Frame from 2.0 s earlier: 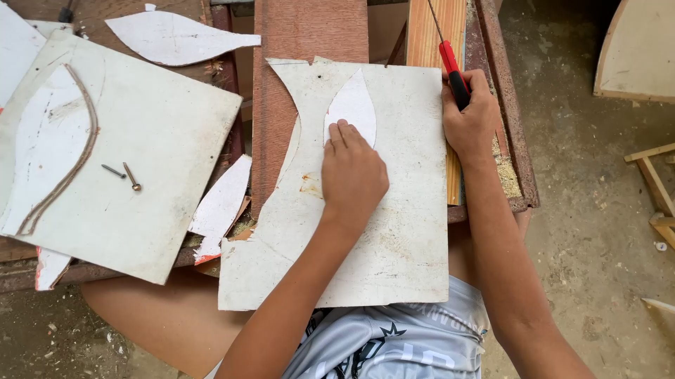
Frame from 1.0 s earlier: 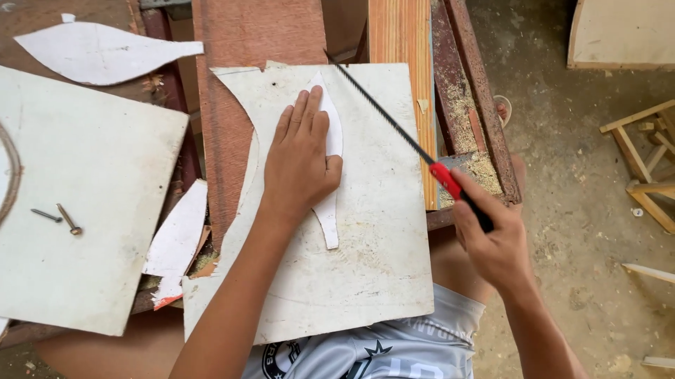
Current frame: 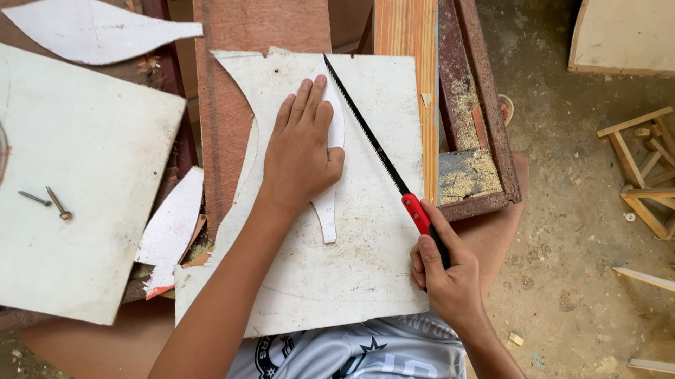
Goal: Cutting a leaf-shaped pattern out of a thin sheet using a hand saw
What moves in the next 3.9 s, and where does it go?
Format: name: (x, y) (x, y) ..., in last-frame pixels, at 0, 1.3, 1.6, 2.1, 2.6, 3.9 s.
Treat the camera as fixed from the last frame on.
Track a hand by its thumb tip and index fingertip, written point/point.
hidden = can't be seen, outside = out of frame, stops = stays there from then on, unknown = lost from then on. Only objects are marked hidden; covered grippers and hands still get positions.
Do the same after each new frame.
hand saw with red and black handle: (406, 195) (427, 235) (424, 251) (427, 276) (401, 271) (385, 235)
left hand: (327, 149)/(328, 119) (326, 145)/(327, 113) (328, 144)/(328, 113) (329, 144)/(329, 110) (327, 142)/(327, 115) (333, 150)/(337, 87)
right hand: (422, 239)/(425, 200) (446, 283)/(446, 239) (442, 300)/(442, 256) (446, 325)/(445, 282) (410, 309)/(416, 299) (394, 240)/(382, 193)

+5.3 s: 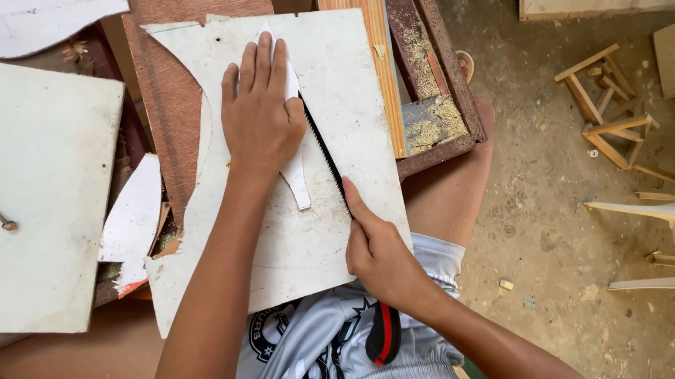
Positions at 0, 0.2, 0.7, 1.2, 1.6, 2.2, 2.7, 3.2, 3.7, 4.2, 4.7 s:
hand saw with red and black handle: (352, 219) (351, 254) (441, 238) (435, 207) (404, 123) (319, 142) (311, 142) (308, 161) (316, 157) (324, 164) (337, 182)
thin white sheet with curved cutout: (306, 174) (306, 174) (306, 174) (299, 143) (284, 117) (284, 111) stops
white leaf-shaped template: (285, 107) (285, 107) (285, 107) (263, 84) (248, 56) (247, 51) stops
left hand: (285, 99)/(279, 41) (283, 98)/(277, 41) (284, 100)/(275, 41) (264, 72)/(243, 11) (243, 39)/outside (240, 37)/outside (242, 35)/outside (240, 36)/outside (242, 35)/outside (241, 35)/outside (248, 30)/outside
right hand: (360, 235)/(345, 178) (353, 269)/(339, 208) (393, 278)/(422, 210) (398, 227)/(439, 169) (400, 140)/(396, 102) (324, 151)/(304, 104) (319, 165)/(303, 111) (314, 188)/(298, 130) (318, 173)/(299, 116) (326, 180)/(308, 126) (339, 201)/(321, 154)

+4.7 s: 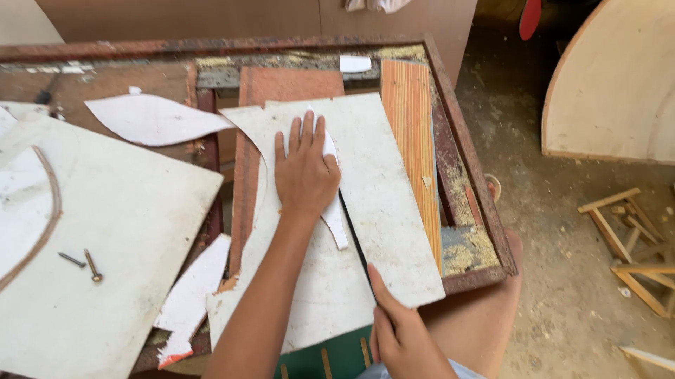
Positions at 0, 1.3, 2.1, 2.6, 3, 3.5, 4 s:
hand saw with red and black handle: (379, 295) (380, 304) (386, 303) (393, 325) (398, 334) (385, 320) (384, 326)
right hand: (378, 314)/(367, 265) (377, 312)/(371, 262) (380, 310)/(372, 260) (392, 334)/(380, 282) (399, 346)/(387, 294) (379, 326)/(371, 272) (380, 334)/(373, 281)

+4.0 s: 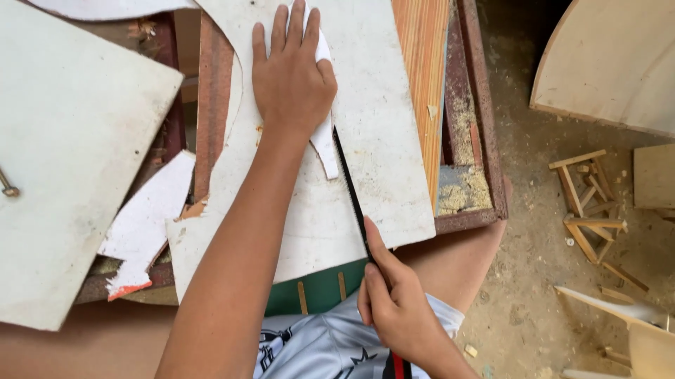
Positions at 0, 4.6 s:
hand saw with red and black handle: (372, 261) (398, 295)
left hand: (319, 58)/(312, 9) (310, 52)/(310, 55)
right hand: (368, 270)/(364, 214) (398, 309)/(388, 255)

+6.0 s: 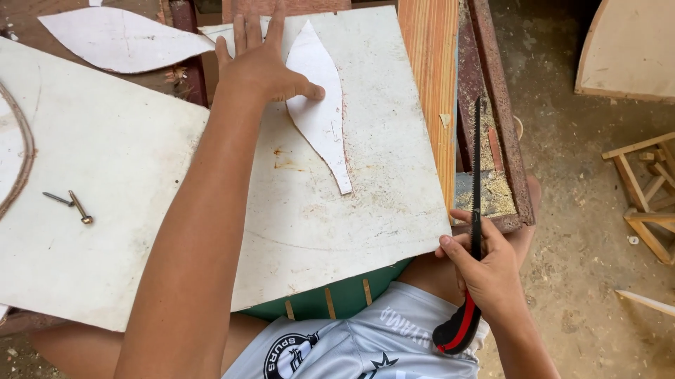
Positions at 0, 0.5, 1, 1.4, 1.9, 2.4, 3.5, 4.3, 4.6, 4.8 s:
hand saw with red and black handle: (476, 226) (475, 230) (480, 230) (509, 223) (417, 186) (378, 203) (385, 233) (438, 240) (425, 324) (360, 294)
thin white sheet with curved cutout: (335, 160) (337, 160) (339, 170) (351, 183) (372, 203) (361, 217) (366, 232) (366, 232) (366, 232) (383, 224)
white leaf-shaped template: (316, 100) (319, 99) (310, 110) (316, 126) (322, 147) (316, 169) (336, 179) (356, 189) stops
left hand: (321, 100)/(280, 4) (324, 99)/(278, 1) (316, 109)/(259, 25) (321, 121)/(251, 56) (330, 144)/(242, 106) (322, 170)/(235, 128) (371, 205)/(335, 167) (318, 166)/(337, 174) (305, 165)/(335, 161) (318, 154)/(378, 125)
right hand: (444, 238)/(450, 213) (434, 241)/(458, 219) (443, 241)/(483, 207) (470, 228)/(496, 200) (394, 205)/(404, 168) (366, 207)/(360, 179) (377, 246)/(381, 196) (438, 263)/(424, 188) (453, 374)/(422, 304) (361, 316)/(343, 252)

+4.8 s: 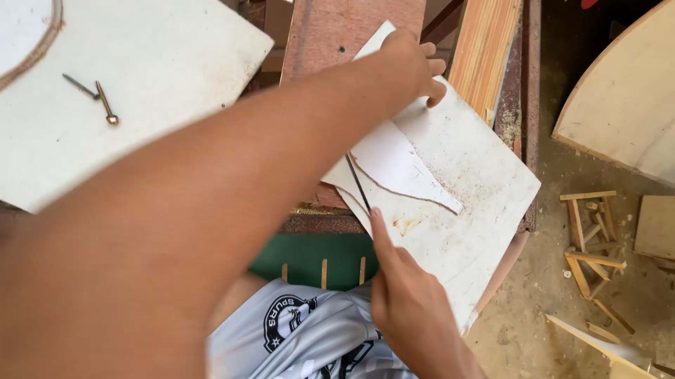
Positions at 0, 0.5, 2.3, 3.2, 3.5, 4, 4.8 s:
hand saw with red and black handle: (390, 258) (414, 256) (369, 203) (354, 205) (358, 213) (359, 203) (350, 205)
thin white sheet with curved cutout: (427, 195) (435, 190) (413, 158) (429, 167) stops
white leaf-shaped template: (390, 160) (386, 161) (370, 130) (381, 135) (378, 140) stops
left hand: (366, 117)/(427, 105) (356, 137)/(434, 74) (333, 117)/(305, 88) (337, 122)/(401, 30) (329, 124)/(395, 49) (335, 122)/(404, 50) (331, 121)/(401, 48)
right hand: (386, 280)/(380, 215) (417, 287)/(408, 229) (375, 228)/(351, 170) (361, 239)/(338, 184) (364, 233)/(342, 181) (374, 236)/(344, 180) (365, 235)/(333, 175)

